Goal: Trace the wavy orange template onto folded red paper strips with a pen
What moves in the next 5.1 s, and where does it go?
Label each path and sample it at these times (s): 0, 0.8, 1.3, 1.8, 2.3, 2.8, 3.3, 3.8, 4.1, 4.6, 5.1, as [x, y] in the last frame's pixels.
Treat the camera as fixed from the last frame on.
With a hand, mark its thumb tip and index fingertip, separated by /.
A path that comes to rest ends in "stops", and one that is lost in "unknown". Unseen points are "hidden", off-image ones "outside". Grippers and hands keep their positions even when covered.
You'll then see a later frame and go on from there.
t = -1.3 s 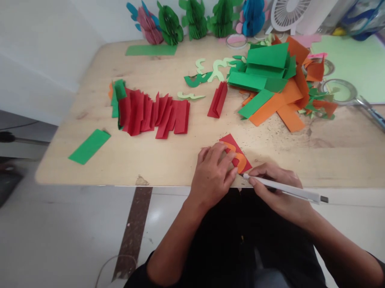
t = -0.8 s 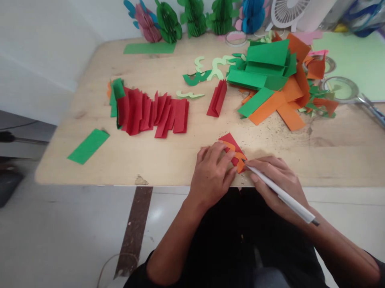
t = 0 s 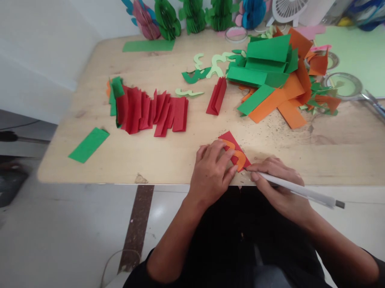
white pen: [296, 188] [286, 188] [285, 187] [288, 185] [291, 181] [284, 192] [273, 197] [289, 166] [286, 164] [285, 166] [289, 171]
right hand: [253, 174]/[246, 172] [249, 175]/[249, 179] [249, 173]/[250, 178] [251, 170]/[250, 174] [255, 165]/[254, 168] [253, 171]/[247, 165] [249, 173]/[242, 164] [256, 156]/[255, 157] [254, 154]/[252, 156] [254, 155]/[253, 158] [257, 158]/[255, 161]

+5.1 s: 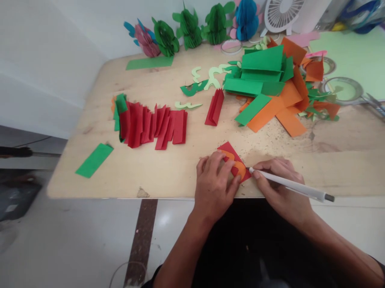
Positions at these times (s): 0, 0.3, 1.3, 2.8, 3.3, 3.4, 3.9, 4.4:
white pen: [290, 184] [291, 187] [292, 188] [293, 191] [299, 194] [299, 195] [272, 209] [271, 209]
right hand: [257, 171]/[255, 173] [257, 173]/[256, 177] [257, 176]/[256, 179] [258, 177]/[258, 182] [259, 182]/[258, 184] [260, 180]/[257, 180] [249, 183]/[238, 170] [249, 183]/[239, 175]

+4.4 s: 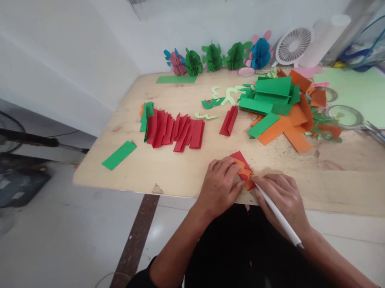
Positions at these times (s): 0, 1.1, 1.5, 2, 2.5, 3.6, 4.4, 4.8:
white pen: [277, 214] [282, 211] [268, 169] [265, 168] [263, 170] [272, 176] [272, 173] [271, 173]
left hand: [244, 181]/[244, 169] [233, 197]/[238, 174] stops
right hand: [257, 189]/[249, 179] [258, 187]/[251, 177] [240, 163]/[240, 162] [238, 163]/[238, 163] [237, 164]/[237, 164] [246, 167]/[246, 169] [243, 168]/[245, 170] [242, 168]/[243, 170]

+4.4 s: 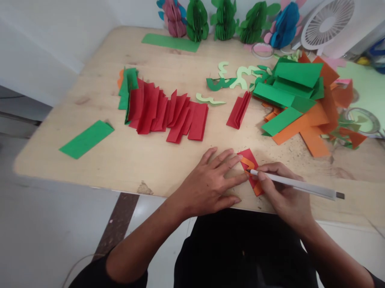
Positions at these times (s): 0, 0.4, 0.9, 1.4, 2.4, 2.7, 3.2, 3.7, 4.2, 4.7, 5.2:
white pen: [295, 184] [294, 184] [295, 183] [297, 183] [287, 179] [286, 178] [298, 180] [297, 227] [291, 225] [298, 223] [300, 196]
left hand: [241, 201]/[250, 177] [241, 201]/[249, 176] [241, 201]/[249, 177] [241, 201]/[248, 177] [240, 200]/[251, 175] [240, 200]/[251, 175] [241, 201]/[249, 177] [241, 202]/[248, 178] [255, 220]/[260, 190] [251, 218]/[257, 192] [249, 217]/[258, 192]
right hand: [258, 173]/[257, 174] [257, 173]/[256, 174] [258, 172]/[257, 174] [261, 170]/[261, 172] [254, 168]/[252, 168] [252, 167]/[251, 167] [261, 168]/[259, 167] [270, 199]/[262, 189] [269, 199]/[261, 188] [272, 198]/[265, 188] [264, 185]/[262, 183]

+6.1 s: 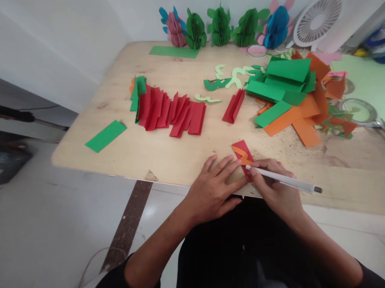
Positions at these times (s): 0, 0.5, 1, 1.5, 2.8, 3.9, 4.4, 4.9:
white pen: [283, 178] [288, 181] [291, 186] [292, 186] [294, 189] [321, 188] [319, 198] [318, 200]
wavy orange paper template: [245, 161] [244, 161] [245, 162] [246, 161] [245, 161] [249, 164] [247, 164] [251, 167]
left hand: [241, 199]/[251, 176] [241, 199]/[250, 177] [241, 199]/[251, 178] [242, 200]/[251, 178] [241, 199]/[252, 180] [242, 202]/[251, 183] [245, 167]/[242, 162] [242, 167]/[245, 167]
right hand: [251, 169]/[251, 170] [256, 170]/[256, 172] [259, 172]/[259, 174] [259, 173]/[259, 175] [258, 176]/[259, 178] [285, 171]/[277, 163] [290, 178]/[281, 169] [292, 181]/[281, 171]

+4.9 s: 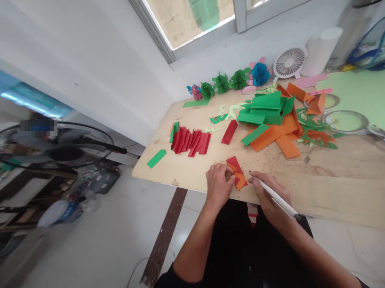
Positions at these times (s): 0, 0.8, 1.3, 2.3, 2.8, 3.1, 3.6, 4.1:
white pen: [277, 198] [268, 196] [264, 202] [274, 203] stops
wavy orange paper template: [239, 176] [238, 177] [244, 180] [247, 174] stops
left hand: [232, 176]/[232, 175] [228, 171]/[230, 169] [228, 178]/[229, 179] [229, 161]/[229, 160] [225, 161]/[228, 159] [225, 173]/[224, 164] [229, 168]/[228, 161] [229, 169]/[228, 162]
right hand: [255, 182]/[249, 175] [252, 182]/[248, 175] [247, 186]/[246, 179] [255, 182]/[257, 175] [255, 181]/[259, 175] [255, 180]/[259, 175] [255, 180]/[259, 174] [253, 179]/[256, 175]

